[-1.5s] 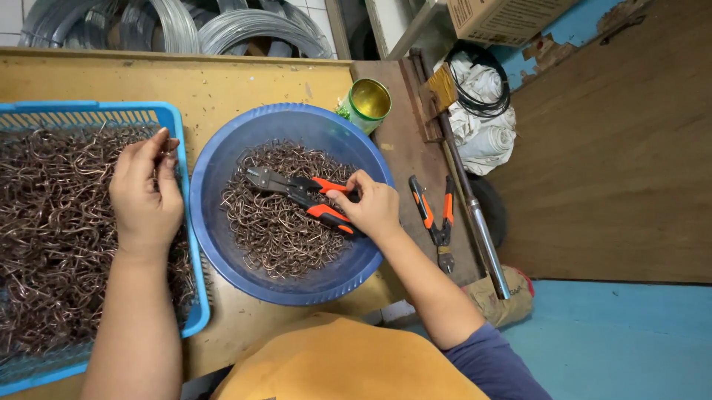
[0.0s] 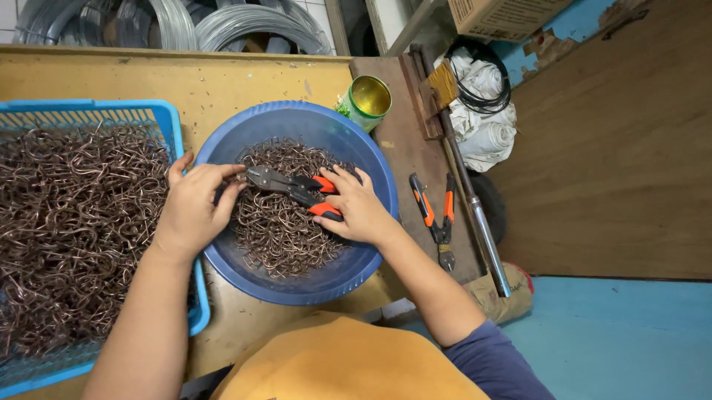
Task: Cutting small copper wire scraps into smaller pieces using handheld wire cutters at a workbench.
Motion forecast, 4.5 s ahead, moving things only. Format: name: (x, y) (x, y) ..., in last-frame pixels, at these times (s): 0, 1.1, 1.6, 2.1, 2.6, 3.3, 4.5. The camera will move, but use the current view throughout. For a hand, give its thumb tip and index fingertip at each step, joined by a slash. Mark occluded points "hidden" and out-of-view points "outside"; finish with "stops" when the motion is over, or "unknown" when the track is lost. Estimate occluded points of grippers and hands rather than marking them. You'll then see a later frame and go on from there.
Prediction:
left hand: (241, 185)/(244, 166) (238, 179)/(228, 187) (239, 180)/(230, 189) (240, 182)/(231, 196) (240, 183)/(231, 195) (240, 182)/(231, 195) (245, 190)/(241, 188)
right hand: (314, 223)/(328, 209) (323, 213)/(326, 208) (321, 219)/(320, 208) (317, 220)/(321, 205) (321, 219)/(326, 209) (319, 218)/(329, 209) (331, 224)/(328, 182)

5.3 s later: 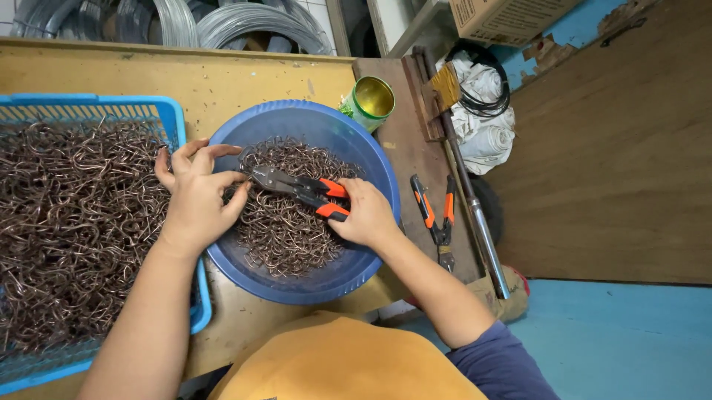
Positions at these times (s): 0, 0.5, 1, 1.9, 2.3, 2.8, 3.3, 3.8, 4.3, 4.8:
right hand: (330, 223)/(338, 184) (332, 227)/(344, 208) (343, 228)/(337, 206) (336, 224)/(345, 186) (336, 222)/(347, 185) (334, 221)/(346, 184) (334, 224)/(346, 188) (320, 224)/(335, 179) stops

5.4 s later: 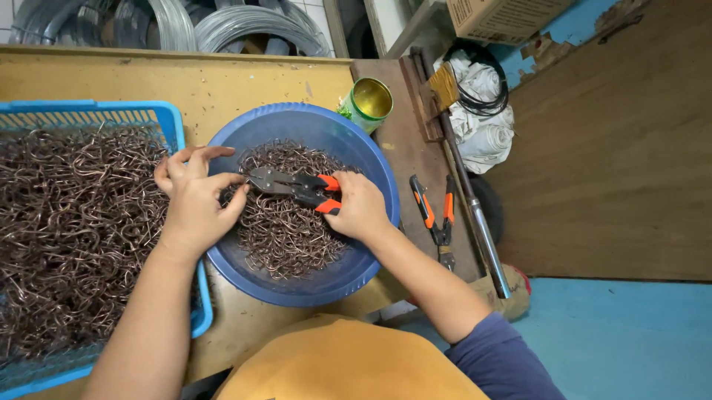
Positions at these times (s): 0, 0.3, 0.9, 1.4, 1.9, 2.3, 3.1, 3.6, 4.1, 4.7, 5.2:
left hand: (246, 189)/(241, 182) (248, 190)/(241, 179) (325, 206)/(334, 176) (329, 186)/(333, 170) (334, 187)/(333, 168) (336, 189)/(334, 172) (341, 193)/(337, 183) (343, 192)/(338, 180) (251, 183)/(236, 182) (250, 183)/(241, 185) (253, 186)/(243, 189)
right hand: (326, 211)/(332, 179) (329, 211)/(336, 176) (326, 208)/(335, 175) (334, 219)/(342, 171) (334, 217)/(343, 180) (340, 216)/(345, 180) (337, 207)/(350, 199) (339, 210)/(350, 198) (334, 212)/(348, 186) (333, 216)/(338, 205) (335, 215)/(342, 183)

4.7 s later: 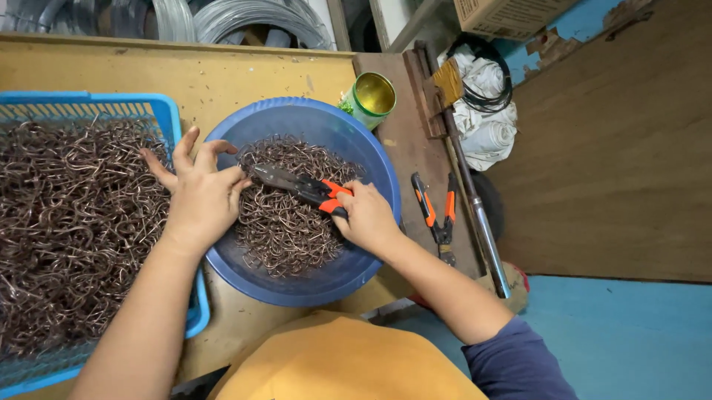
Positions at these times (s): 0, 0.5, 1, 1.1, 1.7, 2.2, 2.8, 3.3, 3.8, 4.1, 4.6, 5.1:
right hand: (333, 215)/(338, 204) (336, 214)/(342, 181) (334, 208)/(341, 184) (334, 209)/(342, 184) (331, 212)/(341, 187) (339, 204)/(347, 198) (334, 228)/(336, 212) (331, 229)/(327, 207) (330, 226)/(325, 186) (330, 228)/(330, 182) (330, 229)/(332, 183) (326, 231)/(335, 218)

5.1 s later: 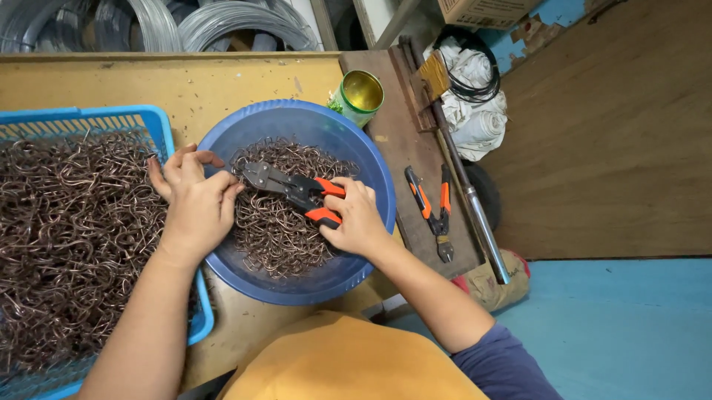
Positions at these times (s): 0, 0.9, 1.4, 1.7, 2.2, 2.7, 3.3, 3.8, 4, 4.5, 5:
right hand: (323, 229)/(331, 215) (323, 227)/(328, 215) (321, 223)/(328, 212) (323, 225)/(327, 212) (326, 219)/(329, 207) (331, 216)/(329, 205) (328, 217)/(328, 204) (328, 216)/(328, 204) (329, 218)/(330, 203) (330, 221)/(330, 203) (331, 220)/(331, 185)

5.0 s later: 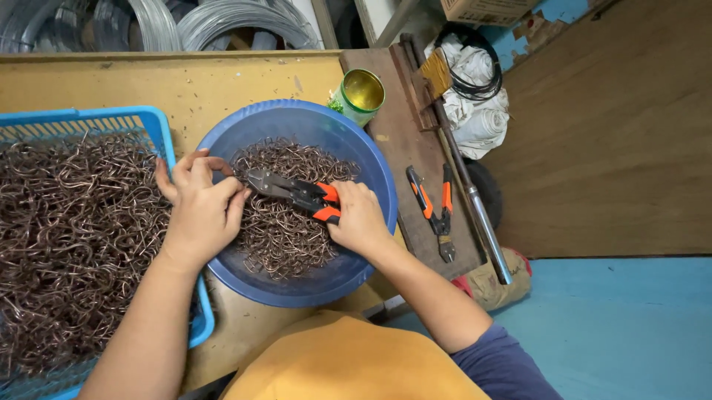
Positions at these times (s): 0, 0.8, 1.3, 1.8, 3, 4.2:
orange and black mini bolt cutters: (300, 194) (303, 203) (316, 186) (376, 161) (312, 182) (298, 187)
left hand: (247, 193)/(235, 197) (246, 196)/(234, 199) (245, 191)/(235, 195) (268, 212)/(264, 199) (174, 210)/(161, 187) (153, 177)/(153, 153)
right hand: (332, 221)/(332, 186) (336, 220)/(334, 205) (341, 219)/(337, 209) (347, 202)/(365, 206) (323, 209)/(323, 187) (319, 211)/(316, 193)

